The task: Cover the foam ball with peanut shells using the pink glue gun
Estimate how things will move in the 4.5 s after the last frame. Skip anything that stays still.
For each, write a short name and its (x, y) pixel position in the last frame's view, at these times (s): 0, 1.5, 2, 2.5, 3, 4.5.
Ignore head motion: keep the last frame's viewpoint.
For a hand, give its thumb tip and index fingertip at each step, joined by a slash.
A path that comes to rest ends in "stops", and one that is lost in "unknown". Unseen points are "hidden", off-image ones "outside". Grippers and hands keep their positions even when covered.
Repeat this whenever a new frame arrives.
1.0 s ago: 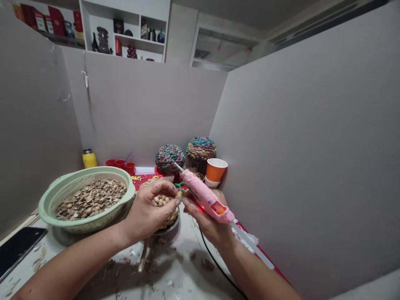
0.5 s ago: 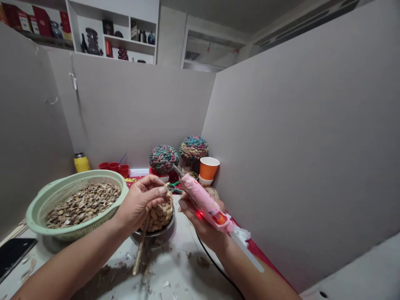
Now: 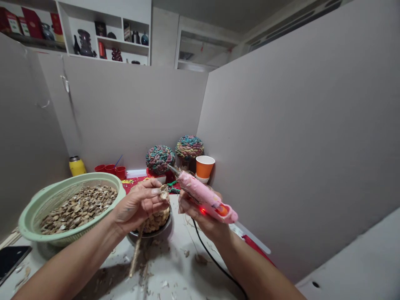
pink glue gun: (202, 195) (192, 187) (195, 193) (199, 190) (193, 218) (170, 210)
small peanut shell piece: (164, 192) (167, 197) (172, 203) (158, 193) (132, 207) (154, 216)
left hand: (162, 192)/(160, 185) (171, 197)/(164, 191) (171, 202)/(169, 195) (157, 193)/(158, 184) (132, 209)/(132, 200) (156, 215)/(154, 209)
right hand: (178, 203)/(180, 202) (172, 194)/(176, 196) (173, 191)/(182, 205) (177, 193)/(181, 199) (178, 223)/(181, 227) (157, 213)/(160, 209)

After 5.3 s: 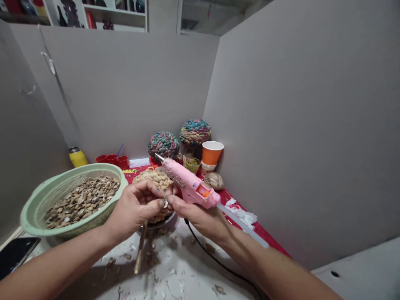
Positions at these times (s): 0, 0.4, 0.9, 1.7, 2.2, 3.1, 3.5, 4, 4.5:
pink glue gun: (189, 182) (211, 187) (218, 187) (181, 196) (199, 191) (189, 190) (187, 192) (172, 225) (202, 186)
small peanut shell piece: (166, 202) (156, 193) (157, 196) (161, 207) (158, 203) (162, 211) (161, 211) (155, 208) (148, 205)
left hand: (172, 202)/(160, 199) (158, 193)/(154, 189) (158, 195)/(157, 190) (161, 207)/(154, 204) (158, 205)/(152, 201) (161, 213)/(155, 208) (161, 211)/(155, 206) (163, 217)/(155, 206) (147, 207)/(142, 196)
right hand: (166, 195)/(171, 198) (195, 192)/(197, 197) (199, 192)/(199, 195) (165, 202)/(171, 204) (177, 194)/(185, 200) (166, 203)/(173, 210) (165, 206)/(166, 205) (169, 226)/(162, 217) (176, 191)/(176, 195)

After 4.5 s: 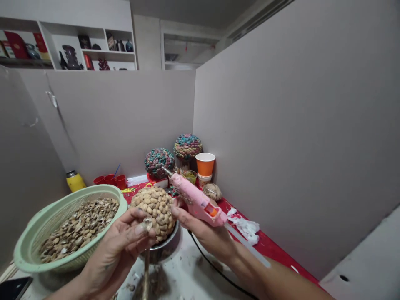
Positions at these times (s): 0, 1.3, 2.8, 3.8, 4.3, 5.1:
pink glue gun: (196, 198) (191, 229) (187, 239) (187, 238) (187, 237) (184, 238)
small peanut shell piece: (148, 223) (139, 213) (141, 214) (139, 214) stops
left hand: (147, 225)/(141, 214) (136, 217)/(133, 208) (139, 219)/(132, 208) (137, 216)/(130, 204) (136, 214)/(129, 201) (137, 214)/(129, 200)
right hand: (173, 206)/(174, 210) (171, 238)/(185, 240) (169, 242)/(183, 247) stops

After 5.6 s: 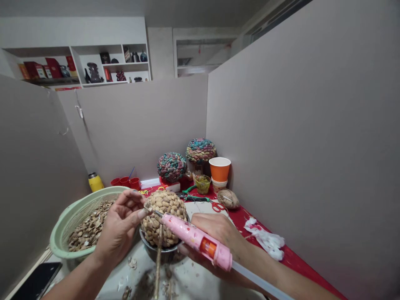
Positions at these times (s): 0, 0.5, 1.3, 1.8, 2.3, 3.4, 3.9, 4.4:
pink glue gun: (194, 239) (213, 220) (207, 223) (201, 227) stops
small peanut shell piece: (148, 208) (140, 202) (153, 224) (150, 232) hidden hidden hidden hidden
left hand: (146, 209)/(139, 196) (139, 207)/(130, 193) (153, 233)/(156, 223) (147, 235)/(149, 229) (159, 230)/(162, 234) (160, 229)/(162, 225) (153, 226)/(153, 212) (155, 228)/(155, 211)
right hand: (179, 240)/(195, 245) (214, 229)/(216, 224) (170, 204)/(166, 192) (170, 254)/(158, 253) (171, 248)/(162, 248) (167, 224)/(164, 210) (168, 225)/(166, 216) (166, 224)/(165, 216)

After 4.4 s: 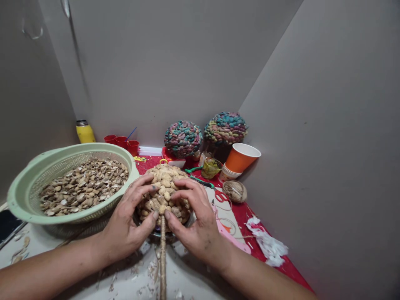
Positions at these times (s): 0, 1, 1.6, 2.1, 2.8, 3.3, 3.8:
right hand: (169, 211)/(172, 202) (172, 212)/(173, 201) (188, 232)/(181, 230) (169, 244)/(158, 242) (182, 242)/(173, 237) (216, 231)/(211, 224) (233, 229)/(232, 224)

